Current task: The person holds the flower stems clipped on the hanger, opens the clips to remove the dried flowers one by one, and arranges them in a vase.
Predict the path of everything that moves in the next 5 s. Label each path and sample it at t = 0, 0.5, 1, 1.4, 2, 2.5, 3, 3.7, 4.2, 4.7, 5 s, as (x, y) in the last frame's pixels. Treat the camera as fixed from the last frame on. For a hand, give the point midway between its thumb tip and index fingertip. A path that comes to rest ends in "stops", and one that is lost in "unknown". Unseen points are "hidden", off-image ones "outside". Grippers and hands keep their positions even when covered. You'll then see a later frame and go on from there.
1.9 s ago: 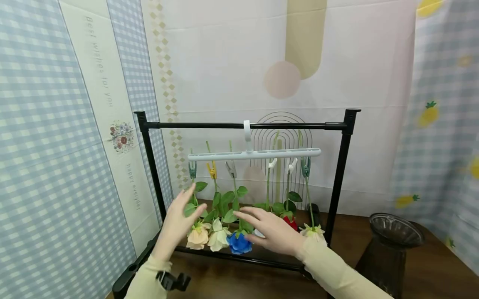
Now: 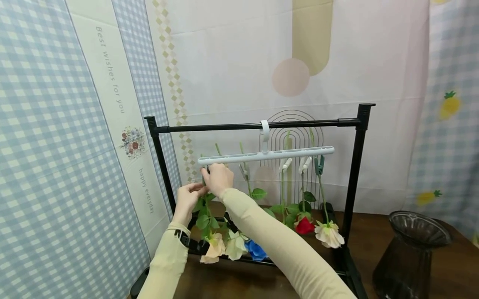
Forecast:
peach rose: (209, 224) (196, 216) (170, 233) (175, 235) (203, 219) (220, 218) (228, 222) (265, 194) (310, 154) (376, 145) (408, 144)
left hand: (207, 185) (197, 181) (202, 188) (219, 200) (256, 216) (272, 229) (285, 233) (321, 232) (341, 235) (352, 239) (362, 239)
right hand: (208, 175) (204, 181) (219, 196) (254, 229) (269, 218) (283, 229) (291, 233) (317, 219) (347, 197) (384, 186) (400, 191)

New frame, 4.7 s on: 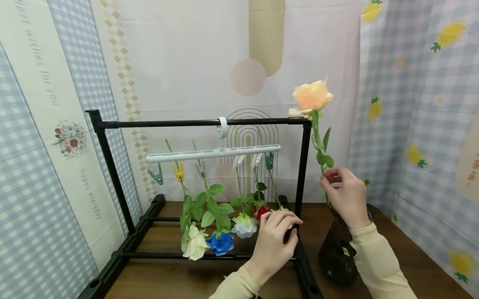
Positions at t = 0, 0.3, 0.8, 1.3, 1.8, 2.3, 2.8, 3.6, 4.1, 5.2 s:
peach rose: (318, 140) (343, 139) (353, 156) (352, 166) (350, 170) (333, 173) (337, 192) (343, 200) stops
left hand: (300, 225) (308, 225) (323, 233) (341, 224) (345, 224) (345, 223) (343, 223) (327, 226) (283, 211) (182, 185)
right hand: (326, 176) (338, 180) (346, 196) (346, 203) (343, 210) (340, 211) (350, 208) (330, 207) (288, 209) (187, 178)

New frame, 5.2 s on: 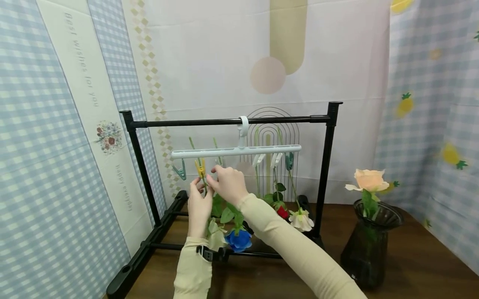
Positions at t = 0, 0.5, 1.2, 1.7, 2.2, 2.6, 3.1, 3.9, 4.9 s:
cream rose: (214, 218) (214, 220) (200, 210) (164, 232) (158, 228) (177, 220) (196, 219) (251, 211) (355, 146)
pale blue clip hanger: (240, 150) (239, 151) (243, 149) (247, 150) (253, 148) (255, 148) (243, 152) stops
yellow clothes clip: (201, 169) (203, 169) (207, 172) (212, 174) (216, 173) (220, 170) (211, 171) stops
left hand: (206, 180) (209, 184) (208, 189) (199, 198) (200, 208) (223, 214) (243, 224) (288, 242) (346, 261)
right hand: (211, 174) (205, 174) (210, 174) (216, 175) (218, 175) (218, 176) (242, 199) (293, 245) (353, 191)

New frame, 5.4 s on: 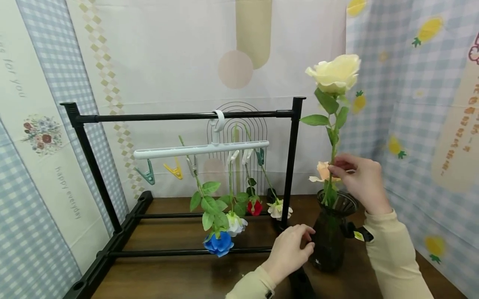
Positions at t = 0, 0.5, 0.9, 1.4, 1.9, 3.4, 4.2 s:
cream rose: (334, 121) (349, 127) (342, 148) (341, 157) (327, 162) (317, 185) (317, 185)
left hand: (315, 240) (314, 246) (313, 249) (326, 225) (331, 218) (290, 215) (197, 186)
right hand: (332, 163) (342, 171) (339, 192) (336, 201) (333, 201) (321, 212) (279, 239)

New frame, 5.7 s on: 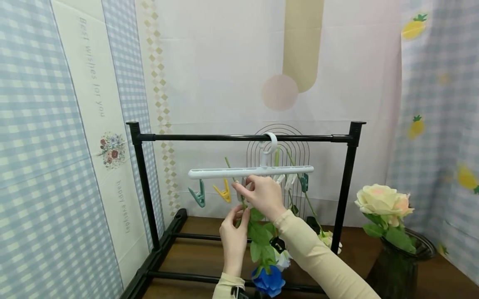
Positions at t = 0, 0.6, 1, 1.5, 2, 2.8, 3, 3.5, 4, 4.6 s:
blue rose: (260, 241) (247, 238) (219, 246) (200, 254) (221, 248) (250, 256) (253, 257) (252, 254) (255, 255) (261, 247)
pale blue clip hanger: (258, 171) (262, 170) (267, 169) (269, 169) (269, 170) (264, 169) stops
grey clothes clip: (240, 189) (250, 189) (258, 191) stops
left hand: (249, 207) (248, 209) (237, 214) (238, 232) (264, 245) (295, 257) (295, 259) (293, 256) (298, 261) (317, 255)
right hand: (241, 189) (252, 189) (258, 188) (257, 190) (257, 188) (299, 246) (303, 256) (299, 261) (305, 263) (311, 260)

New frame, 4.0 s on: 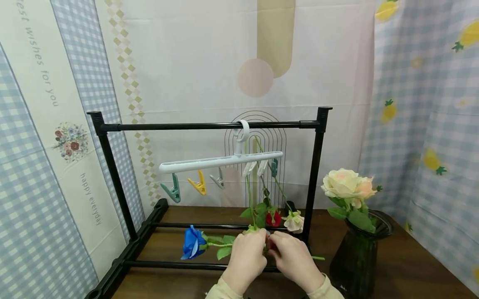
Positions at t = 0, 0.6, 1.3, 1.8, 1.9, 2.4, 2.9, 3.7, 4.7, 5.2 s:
blue rose: (222, 245) (229, 237) (279, 194) (355, 150) (364, 145) (385, 159) (385, 170) (368, 176) (375, 206) (375, 203)
left hand: (264, 249) (281, 244) outside (338, 278) (342, 269) (350, 242) (355, 244) (356, 244) (353, 246) (321, 220)
right hand: (270, 251) (277, 248) (318, 226) (363, 184) (370, 183) (378, 197) (376, 209) (372, 216) (387, 223) (366, 248)

